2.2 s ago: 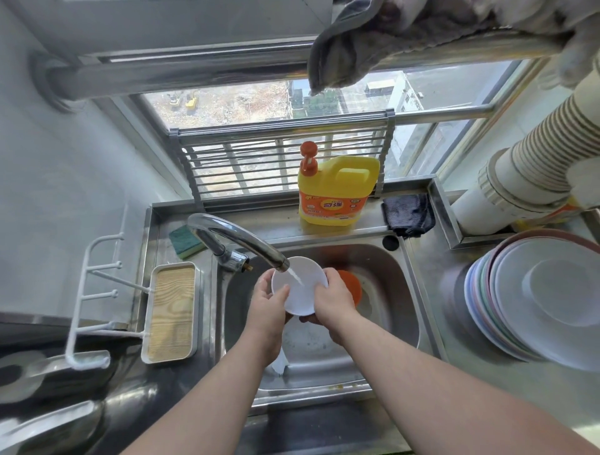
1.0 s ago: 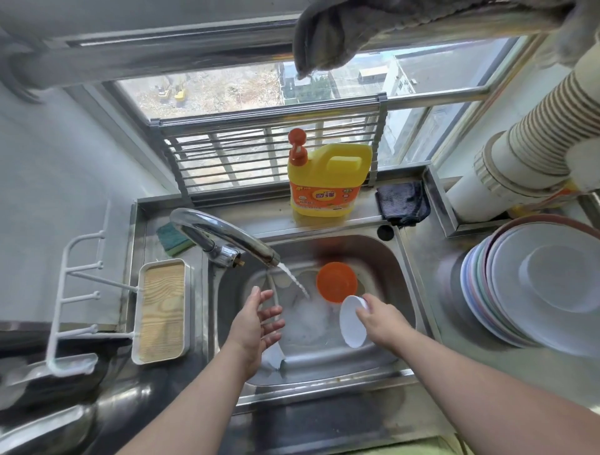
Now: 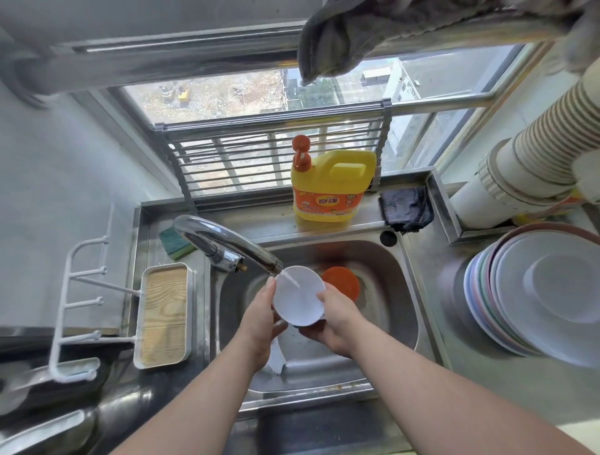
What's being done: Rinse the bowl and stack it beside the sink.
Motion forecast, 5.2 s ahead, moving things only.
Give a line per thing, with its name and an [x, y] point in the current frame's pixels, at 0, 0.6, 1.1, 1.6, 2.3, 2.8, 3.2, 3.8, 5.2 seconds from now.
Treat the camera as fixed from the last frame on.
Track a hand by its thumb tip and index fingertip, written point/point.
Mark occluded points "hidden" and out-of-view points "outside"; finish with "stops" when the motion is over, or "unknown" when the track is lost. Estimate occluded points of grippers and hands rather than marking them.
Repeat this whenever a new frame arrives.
small white bowl: [299, 296] [311, 287] [300, 291] [296, 282] [309, 294] [295, 285] [297, 280] [321, 282] [549, 281]
left hand: [275, 276]/[291, 279] [279, 281]/[305, 289] [279, 278]/[299, 289] [276, 277]/[312, 294] [283, 282]/[294, 273] [266, 271]/[283, 267] [260, 265]/[287, 270] [254, 286]/[263, 283] [422, 299]/[428, 295]
right hand: [314, 297]/[305, 282] [330, 295]/[319, 272] [329, 282]/[317, 276] [302, 276]/[295, 280] [324, 298]/[329, 275] [307, 276]/[297, 272] [319, 267]/[305, 264] [338, 259]/[326, 244] outside/[599, 271]

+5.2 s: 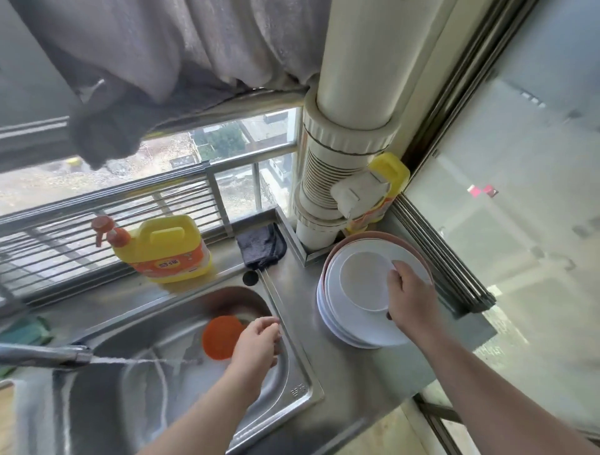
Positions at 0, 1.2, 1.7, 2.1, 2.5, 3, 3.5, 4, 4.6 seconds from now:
small orange bowl: [223, 338] [228, 338] [180, 359] [174, 373] [139, 377] [149, 372] [150, 356] [146, 375] [137, 381]
left hand: [273, 330]/[280, 324] [178, 407]/[183, 395] [149, 360]/[171, 357] [140, 376]/[169, 378] [97, 382]/[115, 364] [113, 371]/[152, 375] [121, 350]/[158, 347] [106, 383]/[143, 369] [110, 392]/[142, 384]
right hand: [395, 271]/[387, 265] [235, 336]/[238, 331] [189, 354]/[182, 347] [195, 342]/[180, 355] [165, 350]/[145, 354] [158, 359]/[148, 353] [152, 374]/[155, 323] [184, 368]/[179, 339] [138, 367]/[139, 361]

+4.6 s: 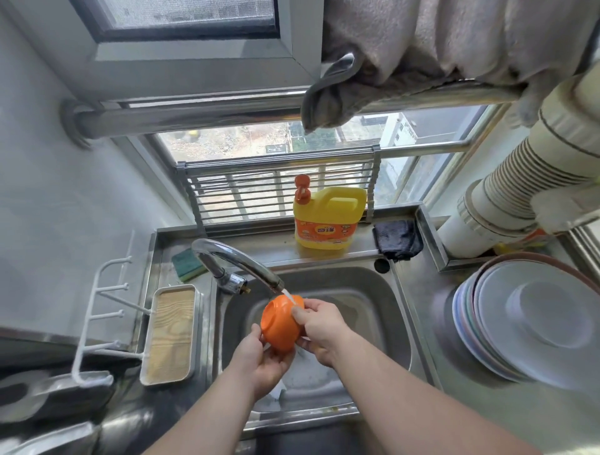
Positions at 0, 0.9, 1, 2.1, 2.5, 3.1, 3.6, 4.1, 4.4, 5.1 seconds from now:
small orange bowl: [281, 322] [290, 306] [284, 304] [294, 320] [301, 316] [293, 317] [288, 307] [302, 301] [303, 322] [372, 341]
left hand: [260, 322]/[281, 326] [275, 305]/[292, 315] [266, 303]/[284, 314] [276, 308]/[295, 327] [280, 294]/[303, 331] [281, 334]/[283, 296] [261, 294]/[273, 297] [283, 296]/[297, 306] [272, 313]/[289, 321] [277, 335]/[282, 336]
right hand: [292, 310]/[290, 305] [301, 294]/[303, 292] [295, 290]/[296, 290] [300, 306]/[301, 295] [321, 307]/[316, 297] [312, 310]/[304, 316] [317, 291]/[302, 296] [331, 282]/[318, 288] [332, 302]/[316, 310] [372, 335]/[385, 326]

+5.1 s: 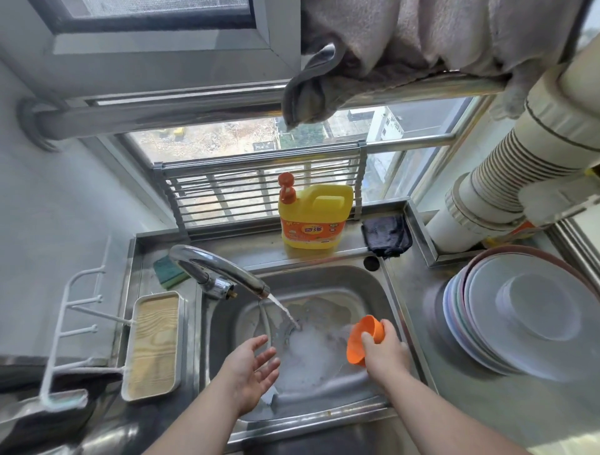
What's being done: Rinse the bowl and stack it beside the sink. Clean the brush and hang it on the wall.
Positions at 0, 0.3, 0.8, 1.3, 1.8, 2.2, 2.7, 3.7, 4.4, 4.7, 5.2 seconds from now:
small orange bowl: [364, 341] [375, 326] [373, 350] [376, 326] [486, 286] [536, 299] [538, 304] stops
white dish brush: [267, 342] [267, 342] [265, 340] [292, 338] [316, 327] [427, 335] [391, 345] [337, 332] [362, 317] [367, 325] [299, 316]
left hand: [266, 340]/[271, 340] [264, 359]/[269, 358] [266, 361]/[271, 359] [299, 334]/[300, 332] [308, 313]/[314, 316] [397, 316]/[409, 317] [365, 316]/[375, 314] [287, 302]/[283, 294] [293, 283]/[289, 285] [289, 278]/[290, 299] [284, 319]/[285, 308]
right hand: [364, 334]/[377, 325] [354, 339]/[383, 308] [357, 375]/[372, 325] [401, 322]/[388, 316] [541, 270]/[519, 278] [599, 289]/[585, 303] [522, 301]/[518, 285] [372, 366]/[376, 380] [371, 350]/[374, 362] [371, 355]/[380, 370] [315, 323]/[335, 339]

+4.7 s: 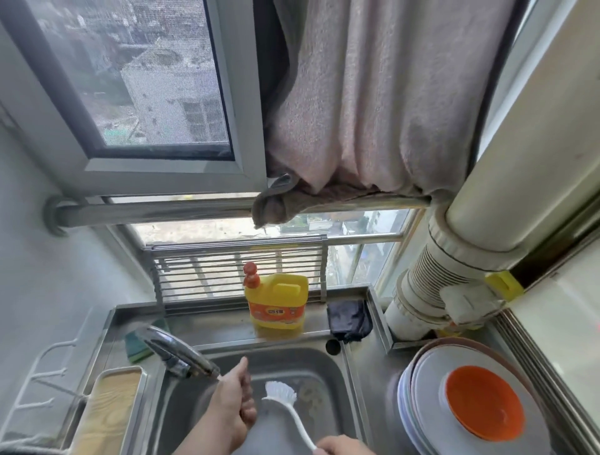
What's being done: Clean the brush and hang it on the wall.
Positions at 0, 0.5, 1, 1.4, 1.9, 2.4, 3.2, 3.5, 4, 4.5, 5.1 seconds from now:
white dish brush: [293, 413] [239, 397] [218, 391] [221, 393] [218, 389] [244, 390] [266, 401] [261, 403] [243, 400] [274, 396] [256, 392]
left hand: [245, 359]/[242, 381] [234, 402]/[237, 390] [229, 405]/[242, 396] [225, 396]/[242, 397] [214, 399]/[238, 395] [260, 399]/[269, 400] [212, 379]/[246, 408] [225, 378]/[245, 389] [201, 391]/[220, 393] [240, 387]/[248, 384] [212, 381]/[223, 379]
right hand: [310, 448]/outside [260, 409]/[279, 427] [227, 391]/[227, 408] [232, 402]/[220, 407] [227, 399]/[218, 404] [262, 399]/[257, 413] [294, 413]/[297, 424] [294, 419]/[290, 416] [275, 409]/[270, 405] [317, 399]/[311, 392] [292, 390]/[288, 388]

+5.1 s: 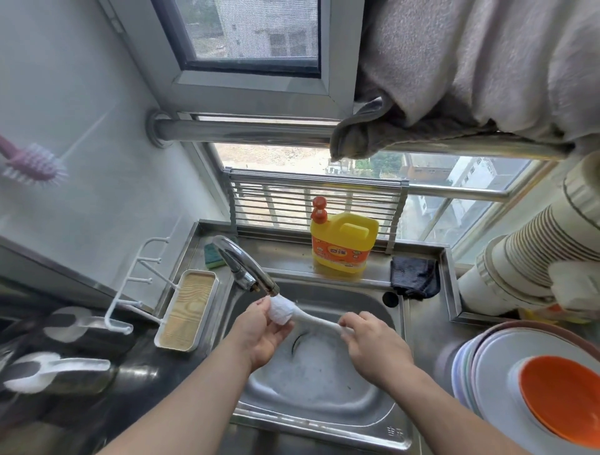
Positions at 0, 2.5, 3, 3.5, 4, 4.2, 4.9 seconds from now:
white dish brush: [308, 318] hidden hidden hidden [85, 103] [87, 108] [28, 95]

